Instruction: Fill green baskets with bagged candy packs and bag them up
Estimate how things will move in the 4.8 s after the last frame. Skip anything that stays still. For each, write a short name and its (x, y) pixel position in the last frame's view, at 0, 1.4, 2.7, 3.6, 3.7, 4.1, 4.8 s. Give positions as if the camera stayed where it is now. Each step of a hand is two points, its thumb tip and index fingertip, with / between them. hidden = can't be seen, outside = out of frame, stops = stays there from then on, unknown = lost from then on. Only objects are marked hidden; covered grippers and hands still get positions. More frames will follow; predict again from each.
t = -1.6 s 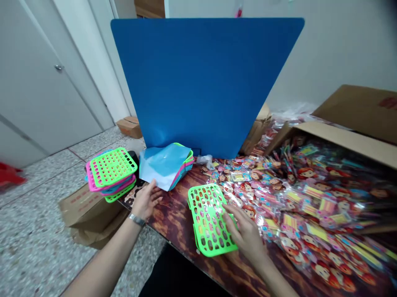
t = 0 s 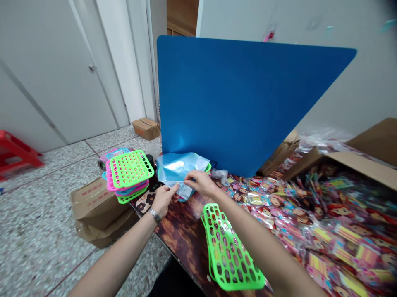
clear plastic bag: (182, 168) (206, 124) (238, 222) (236, 219) (236, 220) (236, 220) (241, 222)
left hand: (181, 183)/(178, 191) (181, 184)/(177, 188) (219, 192)/(217, 188) (229, 218)/(231, 215) (228, 217)/(229, 219) (235, 221)/(227, 215) (237, 214)/(229, 219)
right hand: (184, 182)/(185, 183) (228, 100)/(226, 104) (263, 224)/(254, 220) (248, 224)/(253, 230) (250, 226)/(253, 231) (247, 226)/(248, 228) (251, 222)/(251, 224)

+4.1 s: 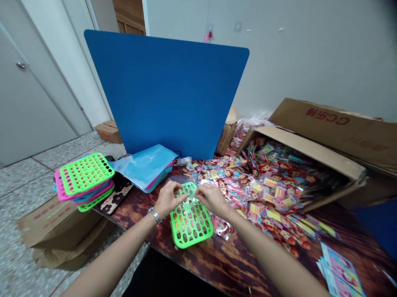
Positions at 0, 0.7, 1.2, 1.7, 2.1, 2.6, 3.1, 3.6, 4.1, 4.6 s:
clear plastic bag: (189, 193) (191, 193) (190, 193) (188, 194) (188, 195) (188, 192) (193, 192) (186, 192) (188, 182) (188, 192)
left hand: (187, 194)/(182, 191) (188, 188)/(183, 194) (186, 189)/(184, 185) (181, 184)/(177, 183) (185, 191)/(182, 183) (183, 189)/(182, 179) (178, 194)/(184, 182) (175, 193)/(176, 173) (179, 201)/(192, 191) (176, 204)/(178, 187)
right hand: (198, 195)/(198, 197) (198, 190)/(198, 192) (202, 185)/(197, 179) (191, 195)/(190, 189) (195, 186)/(194, 189) (193, 189)/(195, 190) (200, 177)/(199, 174) (199, 190)/(191, 193) (203, 185)/(198, 171) (208, 185)/(196, 168)

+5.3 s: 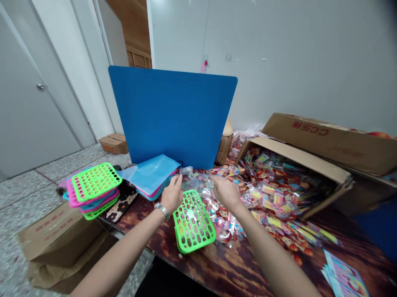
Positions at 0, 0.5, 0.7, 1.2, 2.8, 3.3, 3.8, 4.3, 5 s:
clear plastic bag: (198, 189) (209, 176) (194, 175) (187, 183) (185, 198) (182, 201) (182, 198) stops
left hand: (181, 191)/(185, 174) (189, 179)/(190, 164) (183, 186)/(185, 175) (180, 194)/(177, 187) (179, 220)/(174, 210) (171, 231)/(173, 222) (171, 221)/(173, 218) (171, 214)/(173, 219) (171, 215)/(174, 215)
right hand: (220, 187)/(210, 177) (230, 180)/(226, 167) (217, 186)/(209, 178) (199, 196)/(196, 187) (199, 212)/(195, 209) (207, 223)/(199, 214) (204, 211)/(200, 211) (202, 209)/(200, 214) (205, 213)/(202, 213)

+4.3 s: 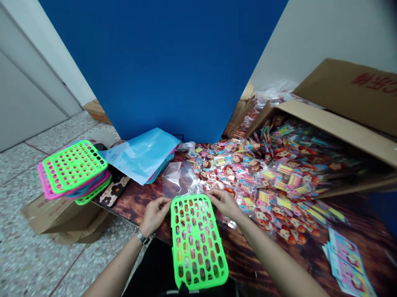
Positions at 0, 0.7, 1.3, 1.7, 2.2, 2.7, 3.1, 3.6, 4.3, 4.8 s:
green plastic basket with lid: (197, 243) (197, 243) (197, 243) (197, 243) (196, 259) (193, 261) (188, 259) (178, 251) (179, 246) (179, 246)
clear plastic bag: (182, 181) (184, 181) (191, 205) (188, 194) (189, 194) (196, 218) (196, 233) (190, 224) (190, 222) (190, 227)
left hand: (171, 202)/(173, 204) (170, 204)/(173, 202) (166, 233)/(176, 225) (164, 224)/(164, 217) (174, 223)/(177, 212) (174, 245)/(175, 223) (172, 256)/(173, 229) (169, 235)/(170, 218) (161, 217)/(163, 206) (174, 241)/(176, 218)
right hand: (206, 195)/(204, 199) (210, 200)/(206, 199) (219, 227)/(210, 225) (223, 222)/(216, 211) (218, 222)/(206, 211) (216, 248)/(213, 225) (216, 270)/(221, 238) (208, 253)/(216, 224) (217, 229)/(217, 211) (212, 248)/(212, 229)

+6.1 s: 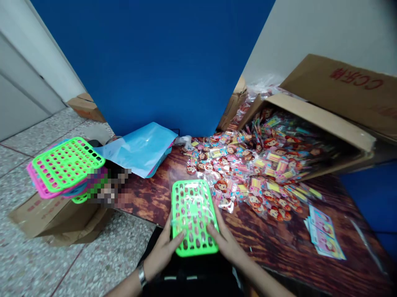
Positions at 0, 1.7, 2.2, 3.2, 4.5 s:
green plastic basket with lid: (194, 218) (189, 192) (187, 192) (185, 192) (194, 190)
clear plastic bag: (194, 214) (188, 187) (186, 186) (185, 190) (192, 189)
left hand: (182, 229)/(175, 208) (181, 221)/(173, 206) (179, 219)/(178, 209) (171, 216)/(163, 212) (175, 219)/(172, 211)
right hand: (210, 222)/(216, 201) (179, 202)/(180, 204) (176, 197)/(178, 199) (194, 214)/(186, 207) (217, 203)/(217, 188)

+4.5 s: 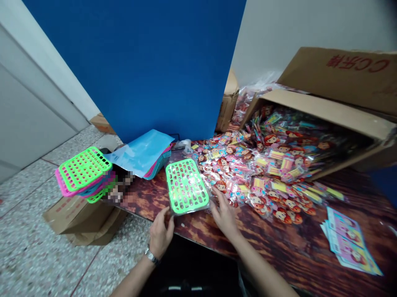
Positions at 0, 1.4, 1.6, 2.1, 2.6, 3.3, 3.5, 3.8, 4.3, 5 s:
cartoon picture card: (345, 227) (349, 224) (373, 225) (214, 237) (200, 204) (188, 187) stops
right hand: (212, 201)/(212, 186) (356, 231)/(373, 242) (381, 233)/(385, 238) (226, 230)/(222, 231) (218, 221)/(215, 207) (195, 214)/(188, 195) (196, 216)/(189, 198) (195, 214)/(186, 196) (214, 207)/(216, 186) (214, 203)/(212, 199)

